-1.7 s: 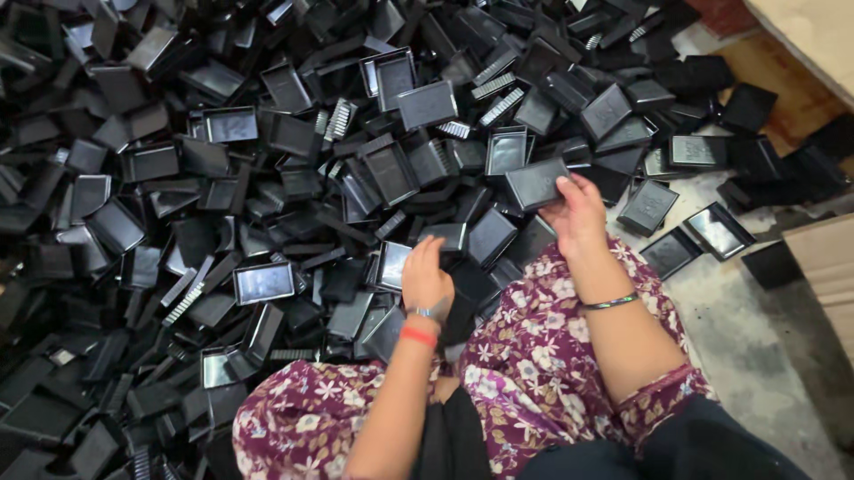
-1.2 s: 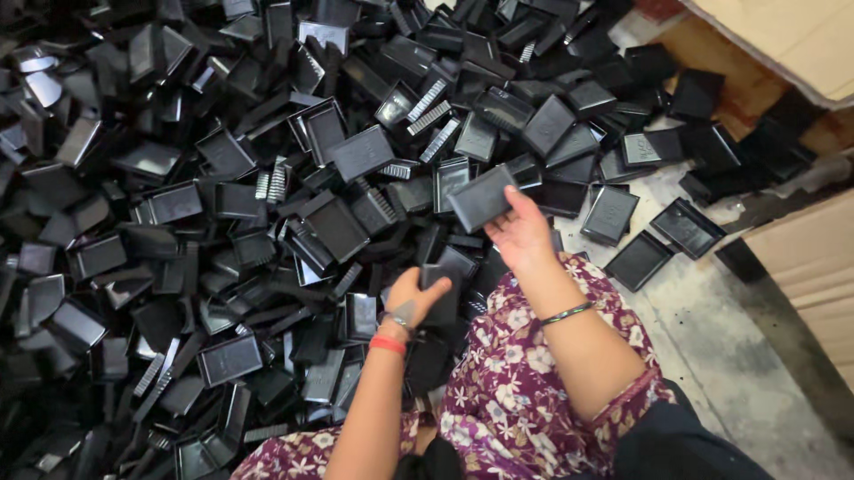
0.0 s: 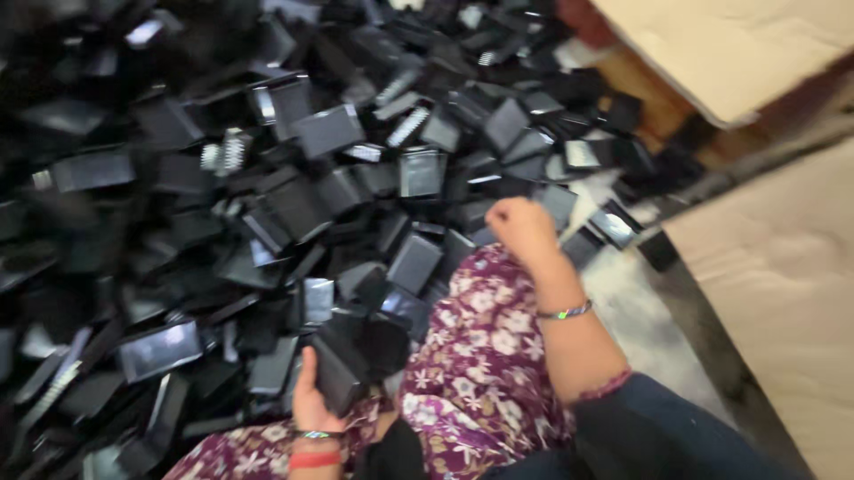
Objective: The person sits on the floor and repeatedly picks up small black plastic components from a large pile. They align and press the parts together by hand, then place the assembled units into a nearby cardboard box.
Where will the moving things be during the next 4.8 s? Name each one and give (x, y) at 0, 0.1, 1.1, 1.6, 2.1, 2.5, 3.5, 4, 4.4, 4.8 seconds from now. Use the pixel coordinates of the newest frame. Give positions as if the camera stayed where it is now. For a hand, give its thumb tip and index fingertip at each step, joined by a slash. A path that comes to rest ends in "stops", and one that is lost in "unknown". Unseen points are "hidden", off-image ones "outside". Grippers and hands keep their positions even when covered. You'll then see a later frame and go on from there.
stack of black plastic cases: (339, 369) (338, 365) (375, 363) (405, 362) (411, 358) (411, 353) (397, 348) (402, 328) (391, 336) (417, 352)
black plastic case lid: (558, 205) (558, 199) (548, 225) hidden hidden hidden hidden hidden hidden hidden
black plastic case half: hidden hidden hidden (491, 220) (522, 228) hidden hidden hidden hidden hidden
left hand: (310, 351)/(336, 338) (306, 348)/(333, 336) (350, 353)/(364, 338) (373, 361)/(399, 345) (380, 358)/(404, 343) (384, 351)/(406, 335) (372, 326)/(397, 312) (386, 304)/(386, 299) (384, 312)/(379, 289) (396, 321)/(400, 299)
right hand: (491, 223)/(492, 222) (524, 220)/(524, 216) (550, 233)/(553, 225) (495, 239)/(498, 220) (536, 222)/(534, 203) (514, 244)/(522, 219) (475, 247)/(489, 226) (476, 242)/(468, 218) (481, 221)/(483, 199) (429, 302)/(443, 262)

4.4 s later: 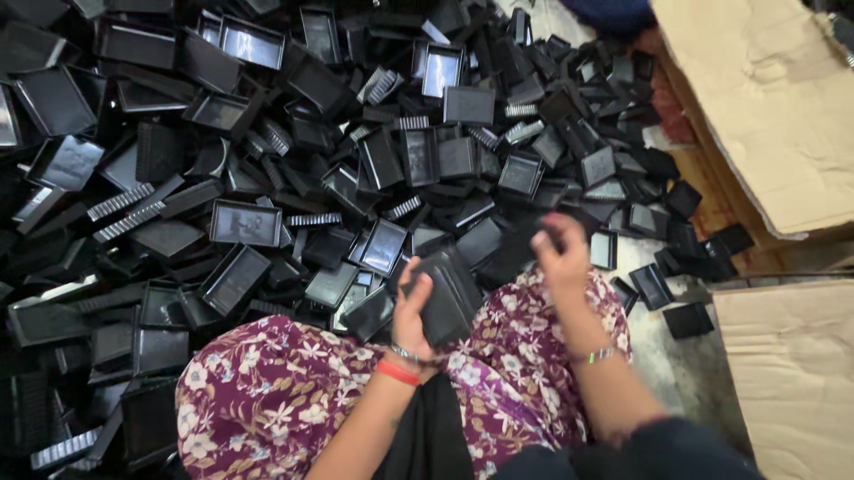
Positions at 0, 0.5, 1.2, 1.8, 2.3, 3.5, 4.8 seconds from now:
stack of black plastic cases: (444, 296) (439, 325) hidden hidden hidden hidden hidden
left hand: (425, 279)/(421, 260) (423, 295)/(426, 279) (350, 282)/(365, 280) (359, 256)/(363, 251) (446, 271)/(433, 256) (356, 228)/(339, 225) (426, 250)/(399, 235)
right hand: (535, 237)/(544, 220) (458, 290)/(477, 262) outside (465, 245)/(489, 223) (483, 240)/(494, 226) (485, 225)/(483, 216) (458, 258)/(459, 244)

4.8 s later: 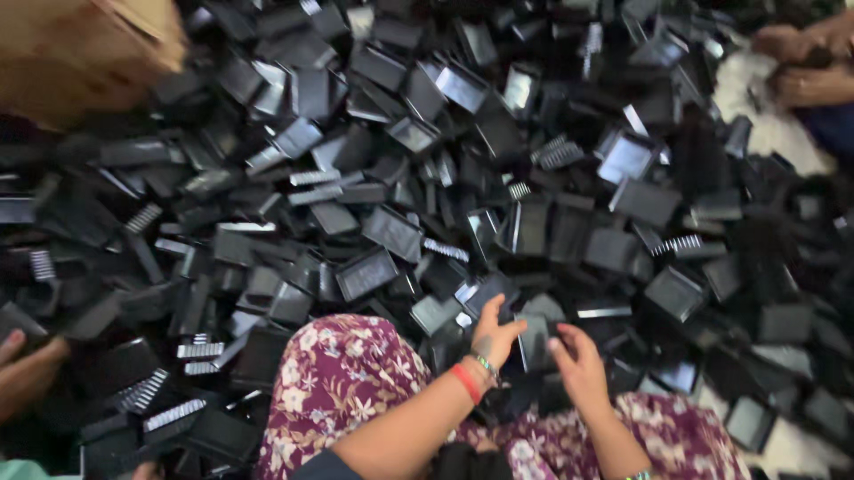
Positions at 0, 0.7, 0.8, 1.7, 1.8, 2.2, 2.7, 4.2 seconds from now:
bunch of black plastic parts: hidden (445, 109) (445, 109) (484, 130) (493, 128) (511, 213) (446, 246) hidden
left hand: (524, 317)/(504, 290) (340, 50)/(330, 65) (337, 32)/(333, 52) (472, 107)/(465, 93) (480, 119)/(474, 100) (514, 277)/(543, 240) (422, 3)/(423, 1) (518, 247)/(540, 218)
right hand: (553, 342)/(560, 328) (558, 77)/(568, 66) (575, 28)/(564, 53) (507, 117)/(509, 109) (510, 133)/(509, 124) (574, 246)/(546, 220) (578, 29)/(563, 38) (526, 255)/(524, 248)

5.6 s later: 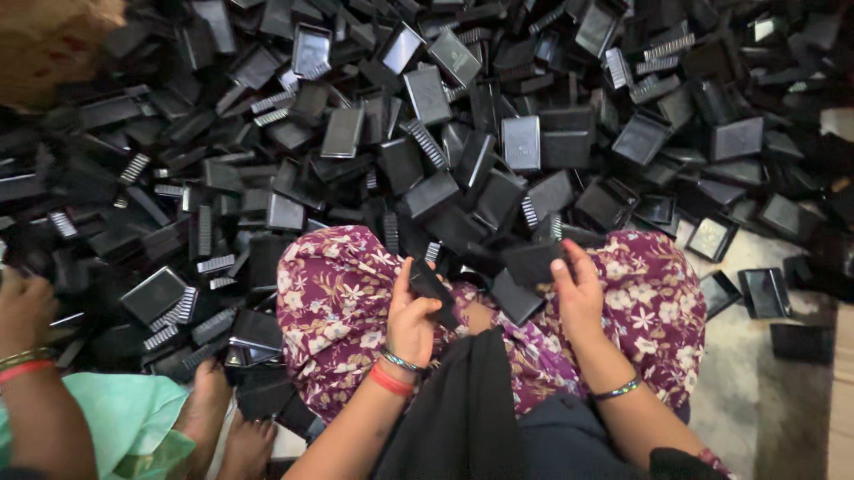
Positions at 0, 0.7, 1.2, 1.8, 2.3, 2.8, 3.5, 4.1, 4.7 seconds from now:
ribbed black plastic case half: (431, 289) (481, 299) (495, 281) (486, 298) (468, 279) (468, 279) hidden hidden hidden
black plastic case lid: (534, 263) (502, 303) (492, 286) hidden hidden hidden hidden hidden hidden
ribbed black plastic tray: hidden hidden hidden hidden hidden (401, 243) (474, 328) (461, 300) (525, 301)
black plastic case lid: hidden hidden hidden hidden hidden hidden (514, 316) (507, 284) (520, 312)
left hand: (434, 302)/(415, 257) (486, 305)/(488, 279) (503, 294)/(478, 265) (495, 301)/(470, 276) (450, 280)/(452, 245) (398, 275)/(368, 217) (481, 311)/(492, 273) (459, 290)/(452, 261) (496, 315)/(482, 280)
right hand: (556, 267)/(560, 247) (501, 314)/(512, 282) (519, 309)/(513, 284) (498, 337)/(497, 293) (525, 284)/(527, 261) (486, 255)/(480, 239) (530, 280)/(520, 277) (514, 297)/(501, 275) (521, 322)/(535, 292)

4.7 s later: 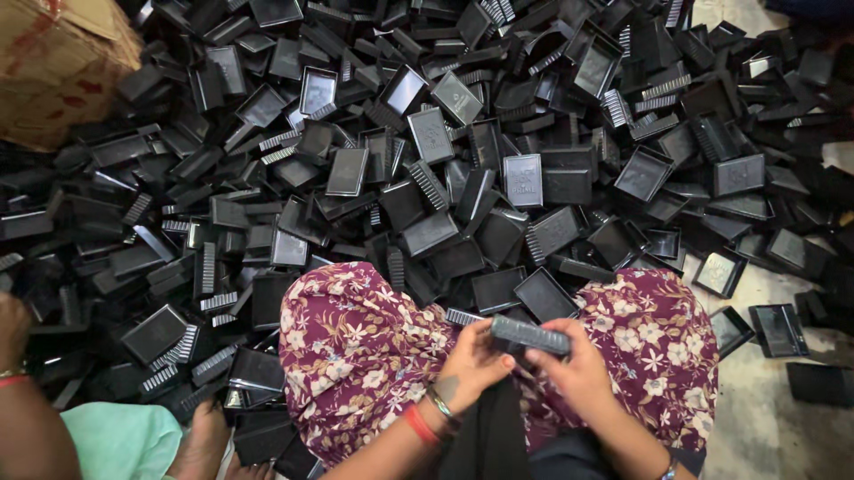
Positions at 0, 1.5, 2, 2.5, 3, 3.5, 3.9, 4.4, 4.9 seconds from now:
ribbed black plastic tray: (530, 336) (558, 305) (561, 317) (543, 322) (520, 337) (519, 325) (508, 346) stops
ribbed black plastic case: hidden hidden hidden hidden hidden hidden (564, 339) (522, 287) (562, 250)
left hand: (501, 352)/(486, 314) (491, 321)/(457, 258) (514, 336)/(492, 273) (513, 325)/(485, 271) (537, 324)/(516, 262) (526, 305)/(501, 274) (486, 319)/(476, 297) (484, 282)/(483, 256) (441, 269)/(435, 255)
right hand: (526, 358)/(540, 326) (502, 308)/(491, 276) (504, 308)/(490, 286) (536, 288)/(525, 268) (543, 298)/(531, 279) (551, 301)/(520, 285) (580, 294)/(563, 305) (558, 300)/(508, 280) (595, 269)/(557, 252)

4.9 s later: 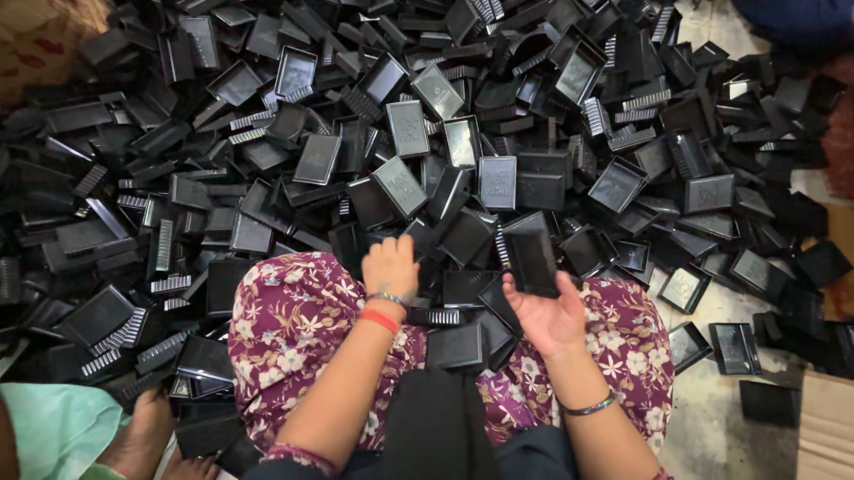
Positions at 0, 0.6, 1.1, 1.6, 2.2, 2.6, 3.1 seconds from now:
ribbed black plastic case: (530, 256) (491, 271) (497, 278) (462, 288) (445, 360) stops
embossed black plastic lid: (399, 187) (399, 187) (399, 187) (399, 187) (395, 181) (410, 197) (429, 218)
left hand: (415, 266)/(410, 252) (494, 295)/(475, 268) (485, 300)/(464, 259) (459, 283)/(438, 256) (415, 204)/(428, 180) (420, 225)/(399, 190) (427, 215)/(444, 217)
right hand: (564, 277)/(529, 257) (502, 299)/(502, 263) (511, 291)/(502, 267) (471, 320)/(473, 293) (522, 285)/(512, 285) (517, 295)/(508, 295) (492, 260)/(506, 230)

